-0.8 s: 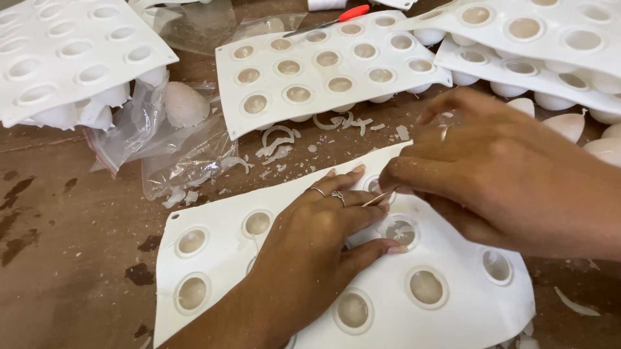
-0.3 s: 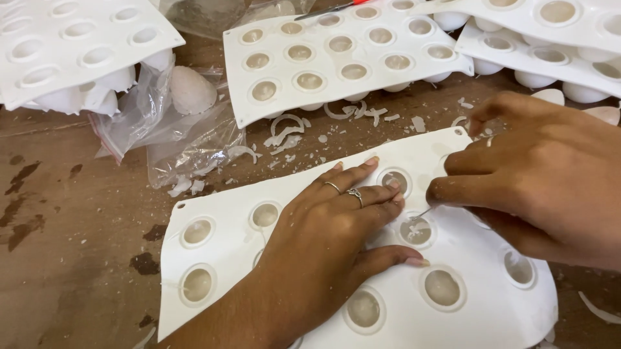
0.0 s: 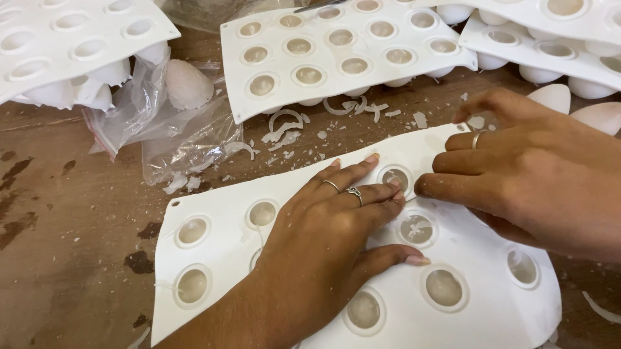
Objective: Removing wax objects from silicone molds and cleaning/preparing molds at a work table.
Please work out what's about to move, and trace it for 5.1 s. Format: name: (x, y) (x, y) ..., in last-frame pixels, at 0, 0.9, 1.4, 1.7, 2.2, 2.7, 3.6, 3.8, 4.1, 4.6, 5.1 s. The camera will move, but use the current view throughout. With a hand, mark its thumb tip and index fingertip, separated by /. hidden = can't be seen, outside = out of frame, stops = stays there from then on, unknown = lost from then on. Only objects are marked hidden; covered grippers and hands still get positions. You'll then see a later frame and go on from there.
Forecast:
thin metal needle: (410, 199) hidden hidden hidden (393, 215) (397, 215) (434, 239) (441, 244) (430, 203) (444, 224) (435, 236)
left hand: (419, 266)/(398, 200) (411, 267)/(396, 216) (411, 269)/(397, 219) (411, 263)/(396, 198) (411, 260)/(390, 212) (406, 264)/(389, 219) (409, 270)/(401, 208) (399, 257)/(399, 214) (374, 242)/(398, 209) (418, 274)/(412, 203) (421, 276)/(410, 205)
right hand: (468, 209)/(423, 184) (437, 215)/(403, 207) (430, 212)/(399, 206) (450, 200)/(412, 198) (421, 211)/(401, 202) (421, 200)/(405, 205) (457, 197)/(428, 194) (479, 213)/(450, 220) (482, 185)/(459, 191) (492, 196)/(459, 210) (466, 212)/(442, 229)

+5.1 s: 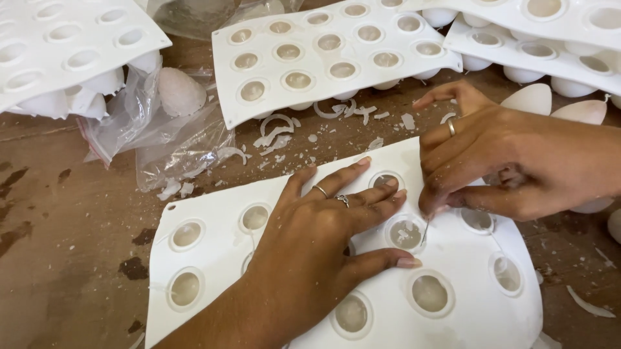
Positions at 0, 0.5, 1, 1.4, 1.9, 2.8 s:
white silicone mold with wax-filled cavities: (337, 248) (339, 249) (333, 255) (343, 247) (355, 235) (346, 235)
thin metal needle: (426, 231) (411, 206) (406, 152) (423, 158) (416, 131) (511, 218)
left hand: (411, 269)/(400, 201) (392, 243)/(404, 199) (304, 182)/(283, 182) (327, 166)/(298, 192) (316, 190)/(297, 153) (488, 309)/(494, 260)
right hand: (456, 207)/(432, 224) (461, 192)/(433, 194) (437, 152)/(426, 142) (455, 148)/(444, 149) (456, 128)/(435, 117) (608, 231)/(532, 210)

